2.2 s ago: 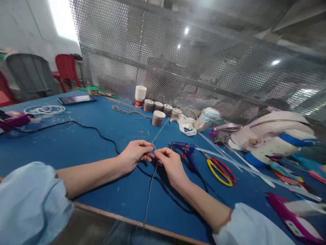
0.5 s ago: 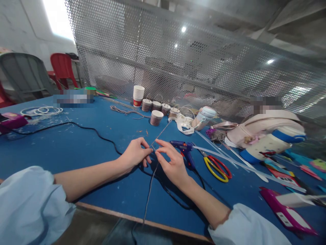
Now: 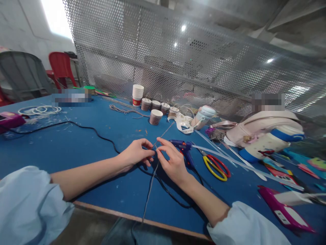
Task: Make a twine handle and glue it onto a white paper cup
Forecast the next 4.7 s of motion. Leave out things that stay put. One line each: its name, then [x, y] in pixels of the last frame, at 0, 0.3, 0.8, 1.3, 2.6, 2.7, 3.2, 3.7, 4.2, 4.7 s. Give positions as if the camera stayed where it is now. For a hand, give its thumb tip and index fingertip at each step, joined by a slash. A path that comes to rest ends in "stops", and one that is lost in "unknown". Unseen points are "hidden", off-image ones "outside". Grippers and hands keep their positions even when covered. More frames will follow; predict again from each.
left hand: [156, 152]/[153, 148] [157, 151]/[156, 154] [158, 150]/[155, 149] [157, 146]/[155, 146] [150, 141]/[148, 143] [150, 142]/[148, 143] [154, 146]/[151, 147] [156, 148]/[152, 149] stops
right hand: [160, 151]/[155, 152] [162, 149]/[158, 151] [162, 150]/[159, 152] [161, 149]/[159, 153] [186, 157]/[193, 162] [180, 153]/[183, 156] [174, 155]/[176, 168] [173, 157]/[180, 170] [175, 156]/[172, 163] [174, 157]/[174, 165]

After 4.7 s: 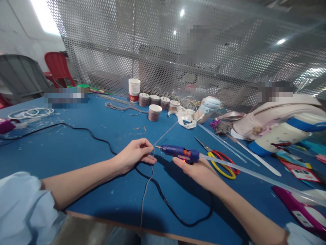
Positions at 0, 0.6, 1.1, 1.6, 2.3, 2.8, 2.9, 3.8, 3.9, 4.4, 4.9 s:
grey twine wound on a thin wire: [153, 156] [154, 156] [154, 156] [153, 156] [154, 157] [154, 157] [154, 157] [152, 152] stops
blue hot glue gun: [182, 153] [182, 153] [183, 153] [180, 160] [180, 158] [182, 159] [182, 156] [185, 142] stops
left hand: [157, 148]/[151, 149] [157, 149]/[152, 149] [155, 149]/[152, 149] [155, 149]/[152, 149] [155, 149]/[152, 150] [156, 149]/[152, 149] [157, 149]/[152, 150] [153, 142]/[148, 143] [153, 141]/[147, 142] stops
right hand: [174, 157]/[175, 166] [174, 157]/[183, 167] [175, 158]/[180, 170] [173, 164]/[172, 168] [173, 163]/[176, 169] [173, 164]/[173, 168] [174, 162]/[174, 167] [180, 144]/[179, 146] [183, 148]/[184, 149] [159, 156]/[159, 155] [150, 149]/[150, 150]

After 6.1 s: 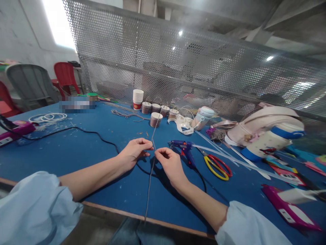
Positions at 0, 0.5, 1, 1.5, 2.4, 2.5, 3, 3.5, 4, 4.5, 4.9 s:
left hand: [155, 145]/[150, 145] [154, 147]/[149, 146] [156, 148]/[150, 147] [156, 150]/[150, 148] [156, 151]/[149, 150] [156, 151]/[150, 149] [156, 152]/[150, 151] [156, 151]/[150, 150] [154, 150]/[148, 149] [154, 147]/[146, 147] [155, 152]/[149, 151]
right hand: [155, 151]/[155, 154] [155, 152]/[155, 155] [156, 152]/[156, 155] [157, 153]/[156, 155] [156, 153]/[156, 156] [156, 153]/[156, 156] [155, 154]/[155, 157] [155, 154]/[156, 157] [157, 151]/[158, 155] [157, 152]/[158, 156] [177, 145]/[172, 138]

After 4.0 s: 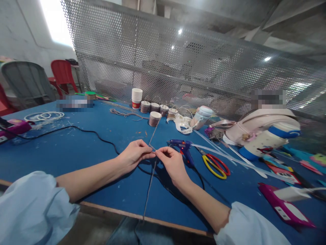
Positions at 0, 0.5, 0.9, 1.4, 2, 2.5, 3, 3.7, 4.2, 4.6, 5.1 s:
grey twine wound on a thin wire: [155, 153] [155, 152] [153, 152] [154, 153] [153, 154] [152, 153] [155, 152] [147, 143] [148, 142] [162, 153] [159, 157]
left hand: [152, 149]/[147, 148] [152, 146]/[145, 146] [154, 151]/[148, 150] [154, 153]/[149, 150] [153, 157]/[152, 157] [151, 159]/[150, 158] [158, 149]/[159, 148] [149, 141]/[147, 142] [150, 142]/[148, 143] [145, 143]/[146, 141] [162, 149]/[157, 152]
right hand: [156, 151]/[157, 154] [156, 151]/[156, 155] [175, 144]/[171, 137] [172, 147]/[171, 149] [172, 150]/[167, 152] [169, 151]/[165, 155] [169, 151]/[165, 155] [166, 152]/[165, 156] [166, 150]/[166, 154] [163, 150]/[163, 153] [158, 154]/[158, 163]

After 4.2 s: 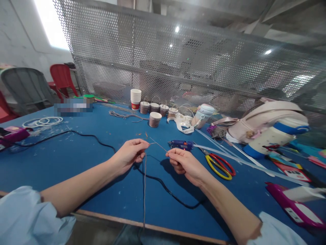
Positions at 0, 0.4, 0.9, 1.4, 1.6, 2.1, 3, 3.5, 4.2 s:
grey twine wound on a thin wire: [148, 145] [163, 156] [160, 160] [164, 155] [164, 155] [165, 157] [160, 156] [160, 159] [162, 166]
left hand: [151, 145]/[149, 146] [146, 146]/[146, 143] [163, 152]/[157, 155] [154, 159]/[149, 159] [151, 159]/[150, 158] [153, 167]/[153, 169] [149, 154]/[145, 153] [158, 154]/[152, 154] [160, 157]/[157, 159]
right hand: [167, 153]/[167, 157] [164, 153]/[165, 156] [159, 157]/[160, 166] [167, 159]/[168, 159] [170, 156]/[171, 156] [169, 152]/[170, 155] [167, 159]/[167, 161] [162, 162]/[162, 166] [180, 151]/[180, 152]

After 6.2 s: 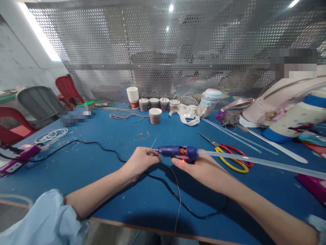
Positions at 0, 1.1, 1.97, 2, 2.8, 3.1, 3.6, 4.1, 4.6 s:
right hand: [172, 158]/[172, 164] [174, 158]/[174, 166] [174, 159]/[174, 165] [173, 159]/[173, 164] [175, 160]/[173, 164] [173, 159]/[172, 164] [176, 161]/[174, 166] [177, 162]/[176, 167] [174, 161]/[178, 168]

